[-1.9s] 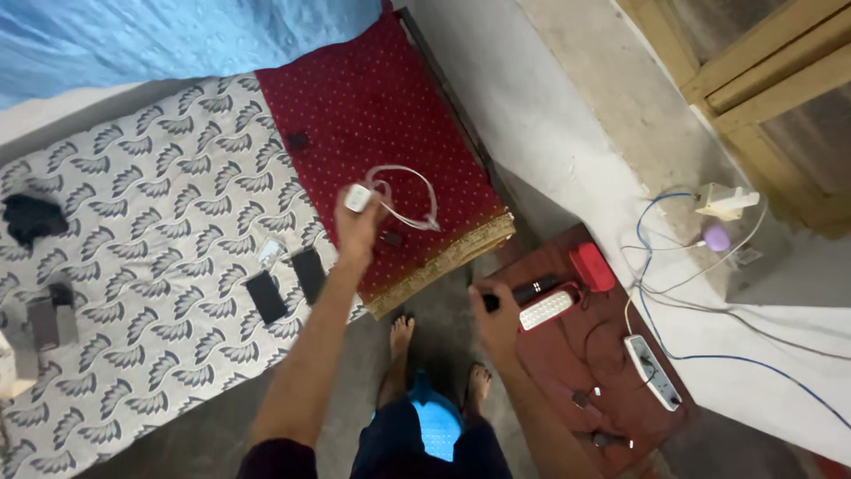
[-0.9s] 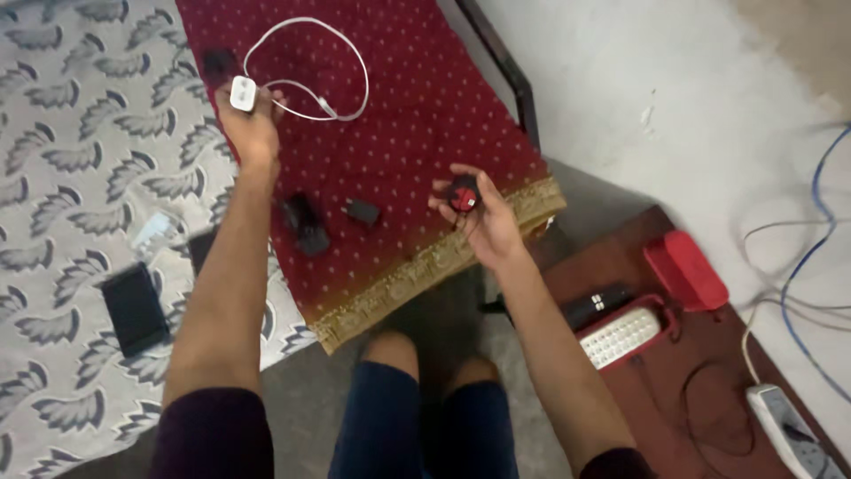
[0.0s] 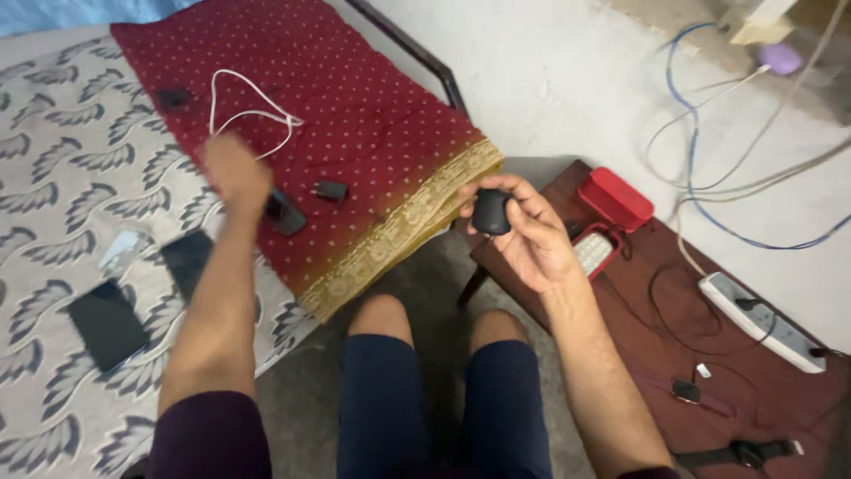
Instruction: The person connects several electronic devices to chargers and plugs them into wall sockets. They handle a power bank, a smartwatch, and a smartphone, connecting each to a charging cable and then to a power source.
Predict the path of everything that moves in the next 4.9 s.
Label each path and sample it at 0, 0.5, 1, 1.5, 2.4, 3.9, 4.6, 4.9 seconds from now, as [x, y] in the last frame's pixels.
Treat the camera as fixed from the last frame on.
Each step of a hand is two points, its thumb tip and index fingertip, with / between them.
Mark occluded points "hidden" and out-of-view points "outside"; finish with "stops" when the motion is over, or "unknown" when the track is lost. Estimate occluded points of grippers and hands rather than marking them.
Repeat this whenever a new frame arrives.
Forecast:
black earbuds case: [491, 212] [472, 235] [479, 249] [511, 264] [449, 214] [383, 179] [404, 170] [398, 185]
black charger with thin black cable: [331, 190] [330, 191] [328, 192] [334, 193] [405, 222] [343, 178] [344, 143] [286, 211]
left hand: [257, 162]/[234, 143] [328, 207]/[336, 180] [407, 233]/[407, 222] [471, 268]/[477, 255] [367, 194]/[364, 182] [255, 35]/[258, 36] [363, 136]/[367, 123] [396, 199]/[393, 177]
right hand: [515, 203]/[489, 181] [488, 229]/[468, 214] [493, 243]/[475, 229] [536, 253]/[510, 239] [420, 206]/[424, 209] [373, 166]/[379, 171] [402, 144]/[401, 149] [390, 168]/[383, 154]

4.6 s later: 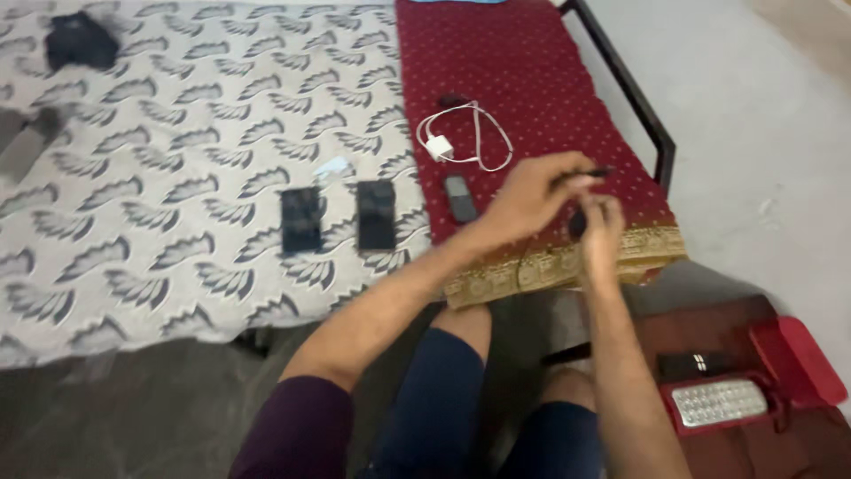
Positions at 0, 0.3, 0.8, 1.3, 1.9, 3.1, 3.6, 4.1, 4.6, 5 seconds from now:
black earbuds case: [578, 222] [573, 233] [562, 255] [552, 249] [588, 209] [684, 217] [651, 265] [659, 263] [682, 306] [640, 308]
black charger with thin black cable: [565, 180] [508, 230] [519, 255] [498, 262] [512, 231] [501, 190] [472, 196] [509, 161] stops
left hand: [589, 181]/[596, 171] [618, 247]/[623, 228] [557, 318]/[568, 305] [499, 295]/[509, 282] [522, 244]/[525, 228] [510, 55]/[510, 57] [489, 125]/[485, 96] [508, 145]/[512, 140] [658, 341]/[678, 280] [616, 339]/[648, 290]
right hand: [589, 199]/[585, 203] [578, 216]/[576, 201] [531, 246]/[536, 229] [529, 238]/[530, 219] [549, 205]/[541, 180] [743, 172]/[673, 185] [671, 252]/[653, 245] [692, 254]/[661, 247] [726, 308]/[686, 269] [671, 302]/[637, 265]

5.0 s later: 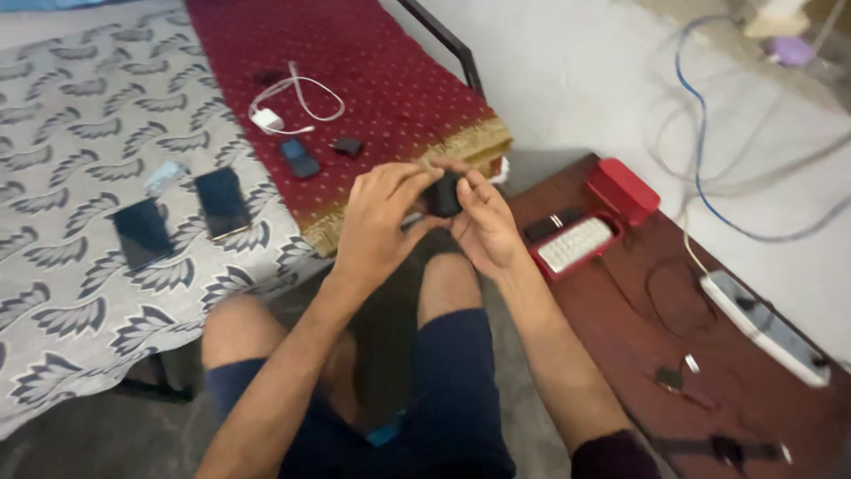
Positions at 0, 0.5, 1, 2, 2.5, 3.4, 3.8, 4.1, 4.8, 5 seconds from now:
black earbuds case: [445, 194] [418, 88] outside hidden hidden hidden hidden hidden hidden hidden
left hand: [437, 227]/[435, 173] [406, 111]/[406, 61] outside unknown
right hand: [467, 182]/[441, 163] [436, 82]/[421, 70] outside unknown

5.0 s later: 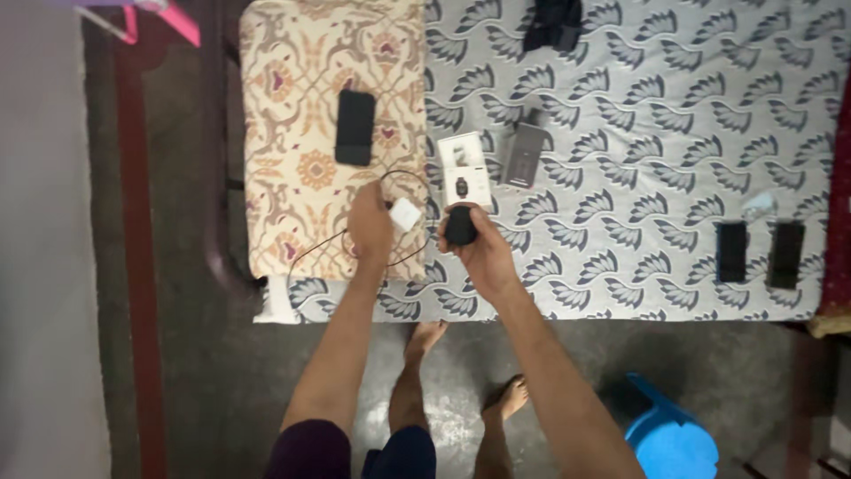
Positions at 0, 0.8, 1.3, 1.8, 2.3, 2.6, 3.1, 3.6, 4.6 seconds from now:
black earbuds case: [460, 225] [558, 300] outside outside outside outside outside outside outside
large white charger with black cable: [404, 213] [500, 280] outside outside outside hidden hidden outside outside
left hand: [377, 196]/[378, 187] [506, 304]/[490, 259] outside/[830, 473] outside outside unknown
right hand: [477, 212]/[450, 212] [579, 285]/[550, 281] outside outside outside outside outside outside outside

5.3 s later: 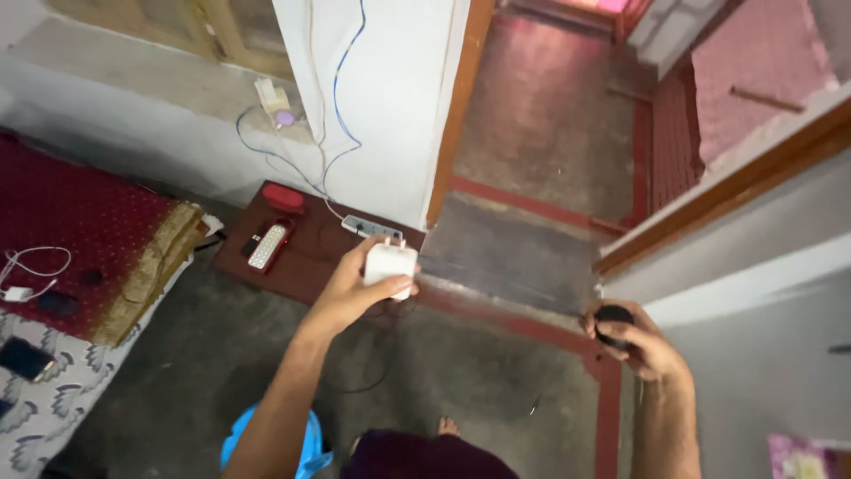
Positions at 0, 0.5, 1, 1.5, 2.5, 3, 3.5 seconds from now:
black earbuds case: [613, 325] [629, 243] [639, 140] [657, 74] outside outside outside
large white charger with black cable: [390, 267] [542, 257] [559, 139] [588, 89] outside outside outside
left hand: [405, 278]/[403, 247] [560, 268]/[554, 233] [572, 143]/[563, 128] [603, 88]/[596, 75] outside outside outside
right hand: [601, 326]/[590, 323] [613, 259]/[606, 254] [628, 143]/[622, 145] [644, 78]/[641, 78] outside outside outside

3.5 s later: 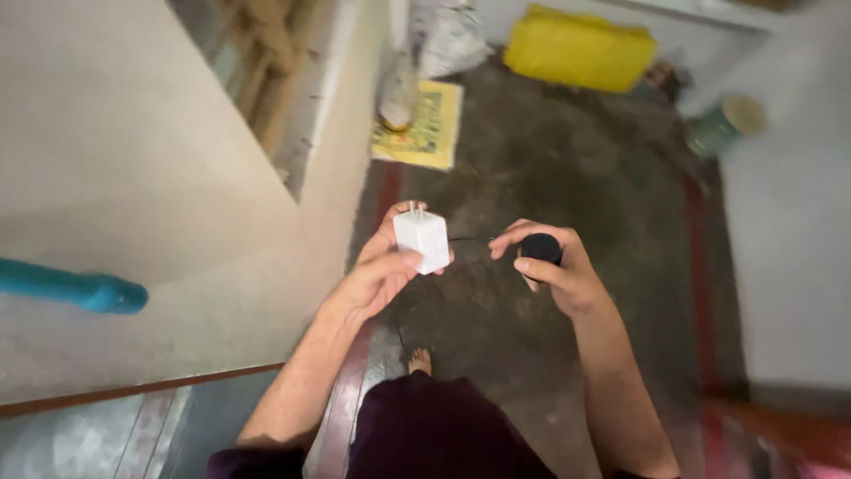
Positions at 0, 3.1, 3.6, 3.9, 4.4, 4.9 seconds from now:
black earbuds case: [539, 254] outside outside outside outside outside
large white charger with black cable: [422, 239] [212, 122] [216, 55] [161, 91] outside [262, 60]
right hand: [518, 259]/[504, 243] [332, 25]/[307, 13] outside outside outside outside

